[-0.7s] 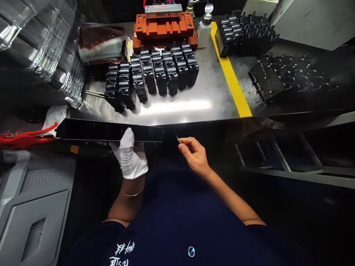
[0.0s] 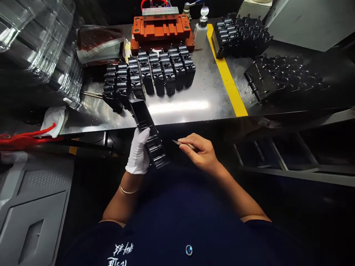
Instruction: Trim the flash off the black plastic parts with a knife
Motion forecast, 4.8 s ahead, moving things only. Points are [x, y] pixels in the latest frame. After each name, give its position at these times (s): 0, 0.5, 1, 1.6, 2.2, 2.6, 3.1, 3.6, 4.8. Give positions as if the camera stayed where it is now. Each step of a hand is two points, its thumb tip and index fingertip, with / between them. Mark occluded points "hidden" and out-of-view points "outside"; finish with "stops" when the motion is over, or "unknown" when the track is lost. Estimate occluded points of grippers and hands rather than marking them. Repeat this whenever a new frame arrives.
black ribbed plastic housing: [148, 134] [151, 136] [165, 153] [158, 169] [159, 172] [163, 167] [170, 161] [172, 161] [176, 155]
slim metal trimming knife: [186, 146] [187, 153] [192, 131] [210, 135] [213, 136] [198, 134] [198, 137] [197, 141] [204, 151]
left hand: [149, 129]/[150, 130] [155, 131]/[153, 128] [171, 149]/[166, 138] [161, 160]/[167, 161] [167, 165]/[173, 164] [169, 161]/[176, 163] [177, 160]/[174, 152] [178, 157]/[175, 150] [181, 168]/[171, 145]
right hand: [180, 145]/[176, 142] [175, 160]/[170, 156] [182, 130]/[180, 128] [195, 146]/[192, 142] [197, 150]/[192, 148] [189, 136]/[186, 135] [189, 135]/[184, 136] [189, 140]/[187, 143] [188, 164]/[204, 157]

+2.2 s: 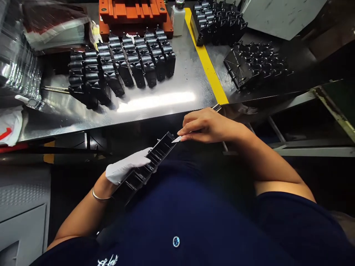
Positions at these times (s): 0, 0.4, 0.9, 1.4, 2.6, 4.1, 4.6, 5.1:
black ribbed plastic housing: [145, 168] [150, 161] [157, 155] [159, 155] [163, 148] [158, 148] [153, 161] [153, 160]
slim metal trimming knife: [196, 124] [183, 124] [182, 127] [183, 132] [190, 141] [191, 144] [181, 150] [180, 154]
left hand: [152, 159]/[160, 157] [154, 155]/[164, 156] [163, 153]/[161, 145] [164, 150]/[162, 143] [168, 160]/[158, 139] [158, 155]/[156, 142] [155, 157]/[159, 152] [156, 156]/[159, 152]
right hand: [182, 140]/[178, 138] [173, 127]/[170, 126] [174, 126]/[169, 127] [174, 131]/[173, 134] [174, 155]/[190, 146] [182, 153]/[187, 153] [167, 168]/[178, 155] [170, 167]/[180, 157]

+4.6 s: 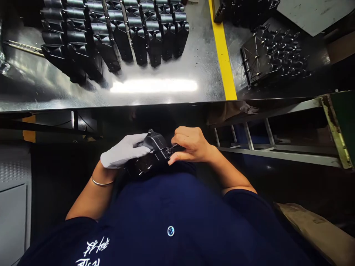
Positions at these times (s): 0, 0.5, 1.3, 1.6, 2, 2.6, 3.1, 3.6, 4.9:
black ribbed plastic housing: [150, 154] [149, 153] [153, 153] [161, 147] [167, 113] [146, 141] [143, 141] stops
slim metal trimming knife: [183, 146] [182, 150] [185, 150] [176, 144] [192, 141] [175, 134] [174, 131] [177, 139] [181, 154]
left hand: [152, 150]/[156, 144] [153, 150]/[157, 144] [157, 148]/[161, 139] [166, 153]/[162, 131] [154, 129]/[147, 116] [143, 138]/[149, 133] [141, 140]/[146, 135] [140, 137]/[145, 133] [145, 145]/[151, 137]
right hand: [166, 164]/[177, 150] [169, 165]/[180, 153] [175, 163]/[188, 155] [166, 153]/[167, 145] [193, 123]/[190, 127] [171, 134]/[164, 131] [172, 127]/[174, 130] [169, 142]/[172, 140] [169, 174]/[178, 160]

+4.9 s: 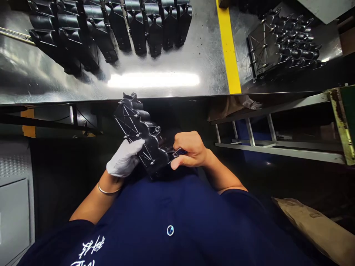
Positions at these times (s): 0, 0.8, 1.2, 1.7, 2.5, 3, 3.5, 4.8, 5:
black ribbed plastic housing: [141, 136] [143, 133] [141, 131] [142, 130] [151, 131] [154, 131] [153, 129] [162, 135] [169, 114]
slim metal trimming knife: [182, 149] [184, 142] [183, 143] [183, 140] [183, 124] [183, 126] [174, 136] [216, 124] [221, 124]
left hand: [145, 140]/[151, 132] [147, 136]/[152, 131] [146, 134]/[150, 129] [147, 130]/[151, 125] unknown
right hand: [170, 170]/[179, 156] [171, 158]/[179, 148] [169, 154]/[177, 146] [173, 146]/[180, 145] [185, 125]/[171, 119] [183, 123]/[171, 120] [166, 138]/[166, 139] [198, 126]/[195, 109] [201, 124]/[204, 107]

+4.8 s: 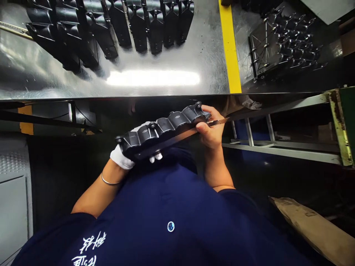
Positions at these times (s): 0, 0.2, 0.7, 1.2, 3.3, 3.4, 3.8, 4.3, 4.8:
black ribbed plastic housing: [163, 133] [170, 113] [148, 115] [143, 99] [146, 127] [146, 128] [142, 127] stops
slim metal trimming knife: [216, 123] [222, 123] [195, 130] [190, 130] [187, 120] [187, 117] [179, 132] [181, 145] [181, 137]
left hand: [147, 125]/[156, 131] [128, 111]/[145, 116] [133, 117]/[113, 93] [153, 133]/[129, 115] [150, 133]/[144, 129] [151, 136]/[143, 132] [150, 136]/[149, 122] [153, 140]/[155, 132] [152, 135]/[150, 126]
right hand: [198, 125]/[196, 108] [201, 123]/[205, 106] [173, 130]/[181, 122] [181, 122]/[180, 119] [181, 118]/[181, 109] [181, 118]/[178, 116] [176, 131]/[171, 137] [165, 163]/[184, 148] [167, 154]/[180, 143]

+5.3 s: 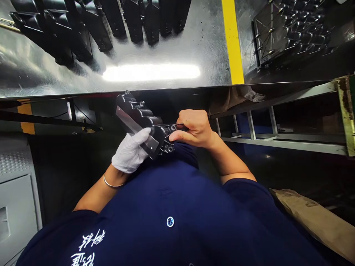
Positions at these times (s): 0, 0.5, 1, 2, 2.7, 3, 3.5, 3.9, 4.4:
black ribbed plastic housing: [143, 124] [145, 125] [150, 129] [152, 133] [155, 135] [155, 136] [142, 126] [148, 128] [136, 123]
slim metal trimming knife: [181, 126] [180, 125] [183, 120] [190, 111] [192, 116] [190, 120] [186, 116] [179, 112] [178, 122]
left hand: [152, 128]/[149, 127] [150, 125]/[149, 124] [140, 124]/[143, 116] [145, 128]/[150, 122] [152, 129]/[158, 124] [153, 131]/[157, 126] [133, 123]/[135, 116] [141, 125]/[142, 115] [138, 125]/[140, 113]
right hand: [166, 140]/[182, 133] [169, 130]/[178, 131] [178, 119]/[174, 126] [169, 138]/[181, 120] [175, 143]/[189, 126] [177, 148]/[191, 130] [190, 108]/[177, 126] [178, 108]/[162, 109] [172, 124]/[166, 127]

